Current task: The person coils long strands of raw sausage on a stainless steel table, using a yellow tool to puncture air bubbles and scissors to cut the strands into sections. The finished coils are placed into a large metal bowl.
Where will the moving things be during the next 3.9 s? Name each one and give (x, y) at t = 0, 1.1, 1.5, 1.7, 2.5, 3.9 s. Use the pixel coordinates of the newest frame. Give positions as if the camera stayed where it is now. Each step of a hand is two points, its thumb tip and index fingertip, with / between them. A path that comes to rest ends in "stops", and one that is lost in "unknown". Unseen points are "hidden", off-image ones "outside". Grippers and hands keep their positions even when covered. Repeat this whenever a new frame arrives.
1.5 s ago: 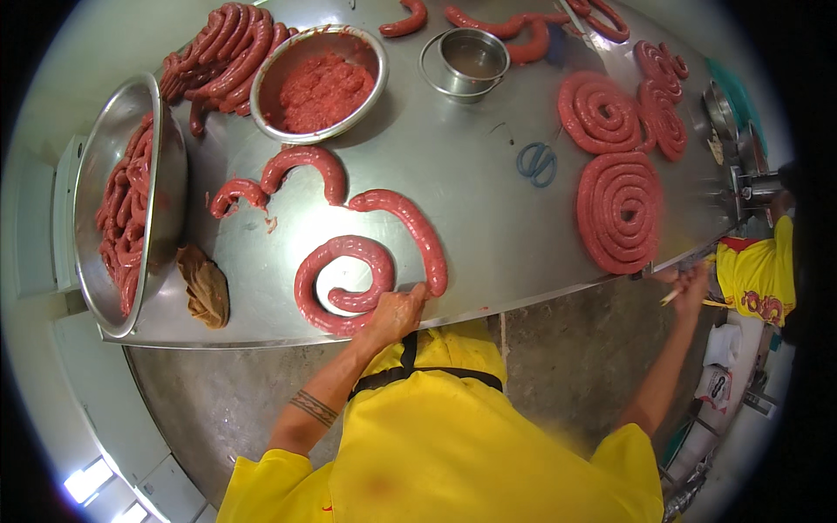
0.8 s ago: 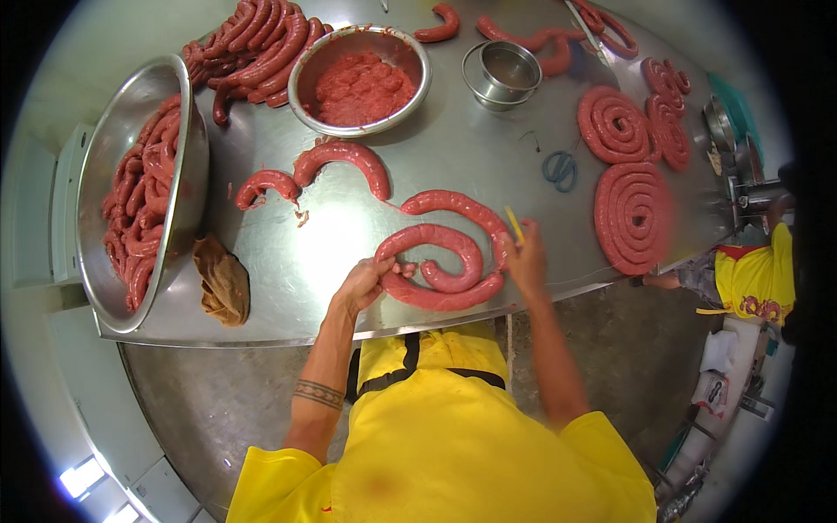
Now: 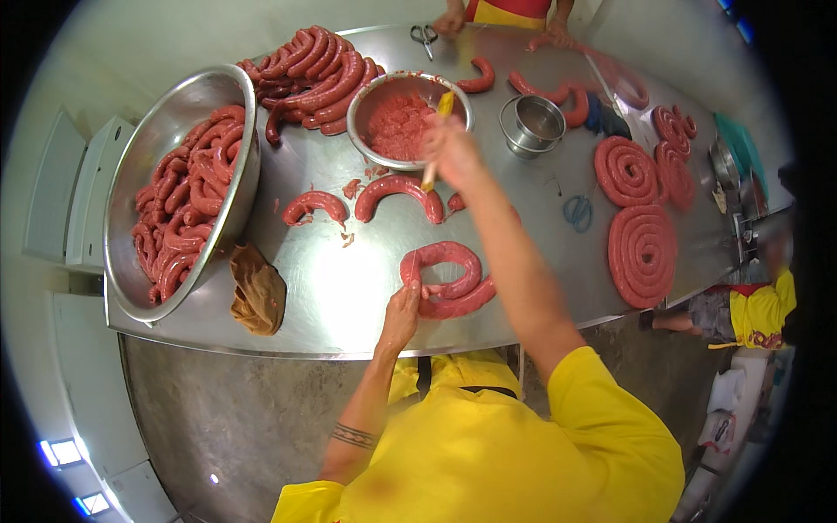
yellow twine needle tool: (438, 137) (404, 250) (606, 184) (531, 298) (545, 183) (521, 258)
string of tied sausage links: (451, 251) (494, 211) (490, 219) (487, 223) (488, 230) (478, 269)
left hand: (409, 278)/(427, 293) (387, 271)/(394, 278) (394, 278)/(396, 278) (382, 283)/(388, 283) (382, 297)/(383, 301) (339, 329)/(351, 328)
right hand: (438, 120)/(430, 121) (405, 247)/(401, 246) (617, 172)/(608, 179) (522, 280)/(517, 283) (544, 165)/(537, 175) (511, 242)/(515, 249)

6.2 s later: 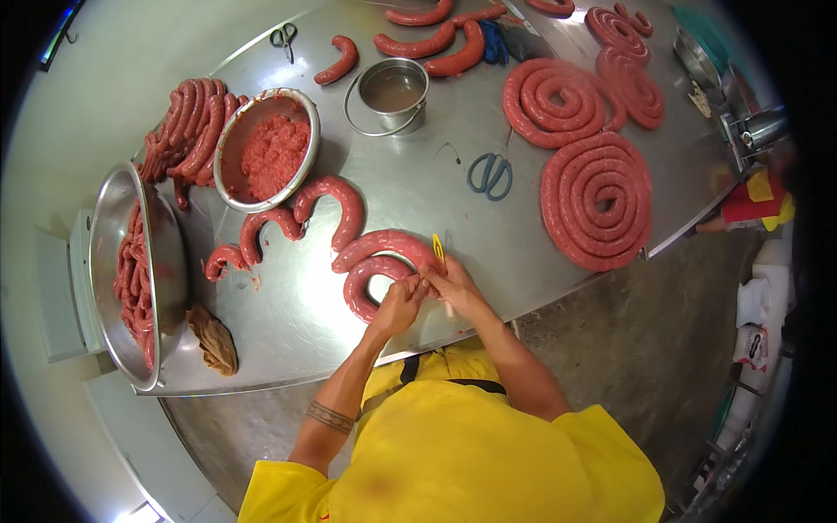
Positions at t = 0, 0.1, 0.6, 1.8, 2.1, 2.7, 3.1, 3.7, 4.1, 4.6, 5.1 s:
yellow twine needle tool: (443, 272) (479, 270) (466, 189) (468, 219) (535, 196) (418, 277) (551, 239) (549, 353) (413, 269) (650, 257) (512, 241)
string of tied sausage links: (386, 242) (379, 242) (385, 246) (376, 233) (377, 237) (372, 242) (389, 245) (403, 212) (394, 235) (409, 249) (407, 251)
left hand: (425, 279)/(429, 295) (419, 270)/(426, 285) (427, 286)/(438, 300) (411, 265)/(416, 269) (418, 277)/(419, 282) (405, 286)/(407, 281) (439, 286)/(440, 289) (418, 270)/(423, 270) (424, 281)/(427, 278) (436, 301)/(436, 298) (388, 342)/(386, 319)
right hand: (428, 267)/(430, 269) (461, 268)/(462, 267) (465, 165)/(462, 158) (471, 205)/(459, 212) (531, 173)/(521, 188) (420, 279)/(420, 271) (583, 190)/(561, 203) (543, 331)/(539, 332) (436, 276)/(436, 268) (699, 237)/(698, 244) (508, 260)/(513, 246)

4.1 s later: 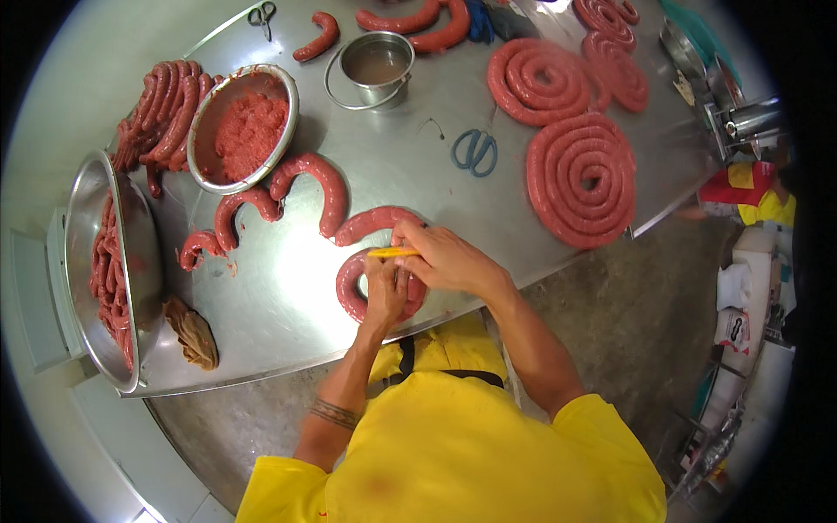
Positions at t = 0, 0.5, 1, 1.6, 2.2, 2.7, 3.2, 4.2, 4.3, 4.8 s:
yellow twine needle tool: (398, 252) (638, 238) (497, 223) (440, 174) (384, 304) (330, 297) (353, 299) (305, 308) (292, 315) (311, 326)
string of tied sausage links: (377, 218) (392, 233) (389, 235) (414, 175) (331, 209) (318, 213) (324, 213) (298, 267) (289, 275) (314, 260)
left hand: (409, 265)/(412, 262) (421, 286)/(421, 282) (372, 331)/(370, 306) (312, 262)/(304, 230) (303, 287)/(307, 282) (314, 313)/(322, 311) (308, 287)/(316, 282) (286, 296)/(328, 287) (275, 295)/(313, 296) (303, 286)/(334, 308)
right hand: (422, 260)/(422, 250) (687, 220)/(686, 227) (493, 242)/(498, 228) (418, 193)/(440, 178) (366, 299)/(369, 304) (309, 289)/(313, 293) (326, 295)/(334, 302) (304, 321)/(309, 312) (293, 326)/(294, 315) (313, 331)/(314, 322)

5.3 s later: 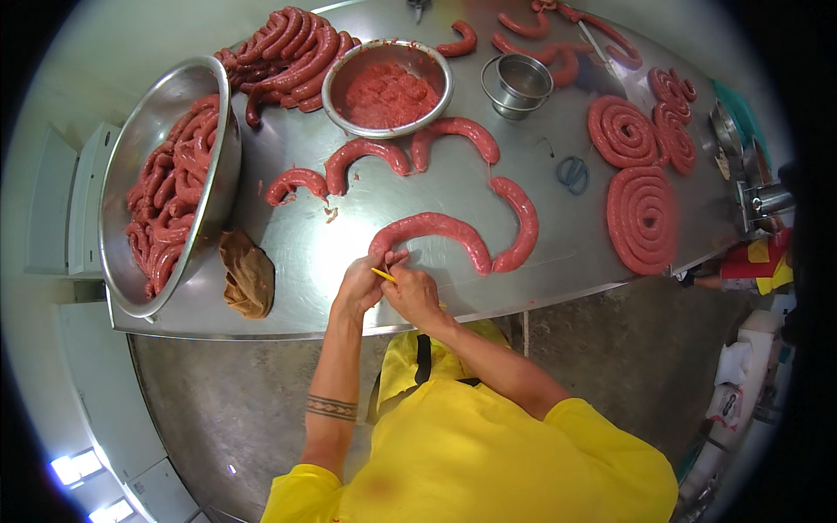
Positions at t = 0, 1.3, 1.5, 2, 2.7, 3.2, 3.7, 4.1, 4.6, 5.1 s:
yellow twine needle tool: (386, 276) (395, 275) (384, 282) (372, 295) (364, 354) (425, 117) (456, 308) (342, 266) (537, 159) (341, 274)
string of tied sausage links: (435, 224) (410, 222) (401, 222) (400, 222) (418, 232) (410, 244) (409, 245) (411, 251) (416, 227) (382, 243)
left hand: (380, 249)/(395, 255) (368, 252)/(379, 249) (369, 264)/(384, 260) (347, 260)/(358, 258) (381, 270)/(389, 278) (370, 290)/(389, 298) (367, 294)/(372, 292) (348, 288)/(355, 287) (380, 283)/(379, 289) (331, 300)/(330, 290)
right hand: (389, 282)/(392, 276) (391, 279)/(399, 281) (380, 287)/(383, 288) (370, 301)/(382, 301) (350, 353)/(354, 351) (424, 89)/(413, 94) (457, 308)/(452, 290) (340, 284)/(339, 277) (548, 138)/(539, 153) (339, 279)/(329, 273)

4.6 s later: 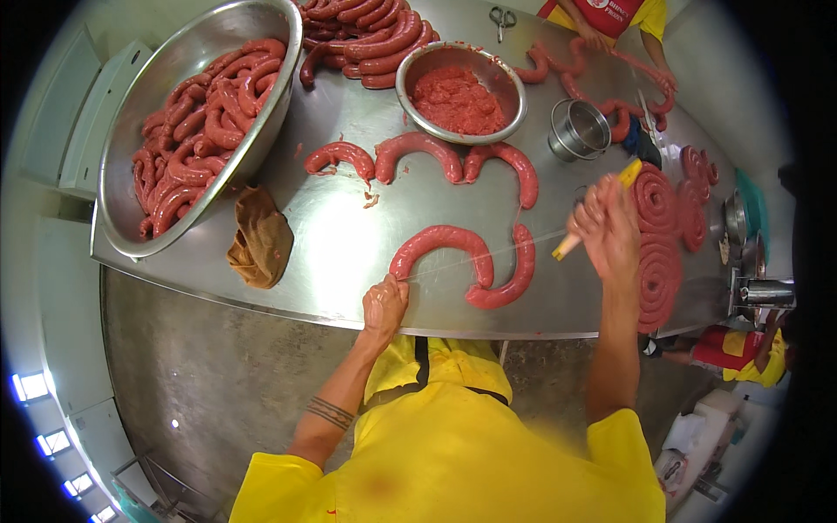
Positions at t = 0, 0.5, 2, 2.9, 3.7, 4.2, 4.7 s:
yellow twine needle tool: (596, 211) (368, 264) (409, 285) (531, 224) (601, 231) (522, 266) (373, 320)
string of tied sausage links: (449, 235) (417, 244) (363, 233) (400, 227) (394, 236) stops
blue-handled scissors: (600, 225) (600, 225) (600, 225) (600, 225) (596, 233) (491, 317) (364, 327)
left hand: (400, 282)/(396, 287) (349, 287)/(351, 277) (319, 282)/(318, 280) (361, 293)/(358, 303) (335, 307)/(338, 308) (333, 307)/(338, 309) (331, 301)/(332, 306)
right hand: (610, 195)/(600, 206) (364, 268)/(354, 259) (401, 275)/(394, 259) (514, 215)/(513, 213) (593, 235)/(604, 242) (508, 321)/(490, 329) (366, 326)/(376, 348)

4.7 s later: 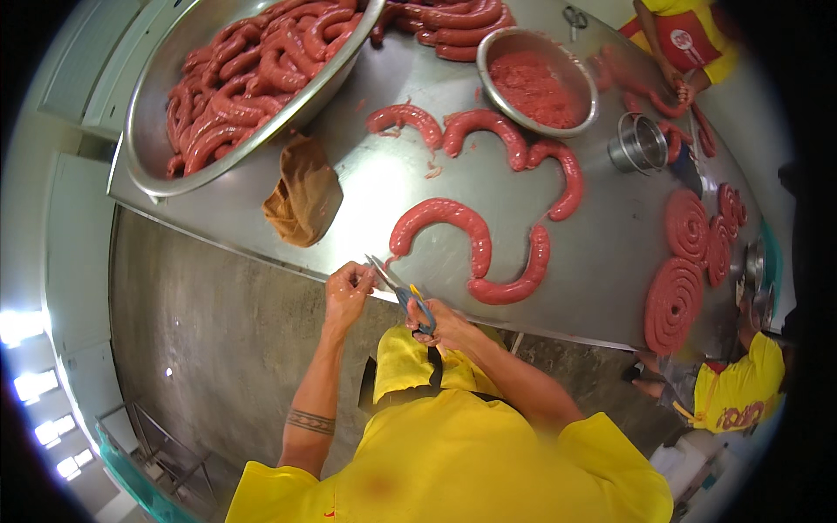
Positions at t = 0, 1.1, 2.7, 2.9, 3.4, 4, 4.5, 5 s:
yellow twine needle tool: (417, 295) (575, 281) (541, 175) (544, 217) (577, 250) (573, 258) (575, 274) (577, 276)
string of tied sausage links: (447, 211) (516, 240) (513, 241) (502, 211) (517, 216) (265, 3) outside (257, 14)
blue-handled scissors: (408, 301) (559, 251) (646, 249) stops
left hand: (374, 269)/(373, 274) (525, 257)/(515, 228) (493, 218)/(486, 217) (492, 175)/(498, 188) (529, 170)/(531, 177) unknown
right hand: (411, 300)/(415, 324) (556, 251)/(552, 270) (530, 199)/(540, 181) (530, 232)/(539, 211) (564, 253)/(571, 257) (570, 251)/(574, 260) (572, 263)/(575, 273) (572, 264)/(576, 273)

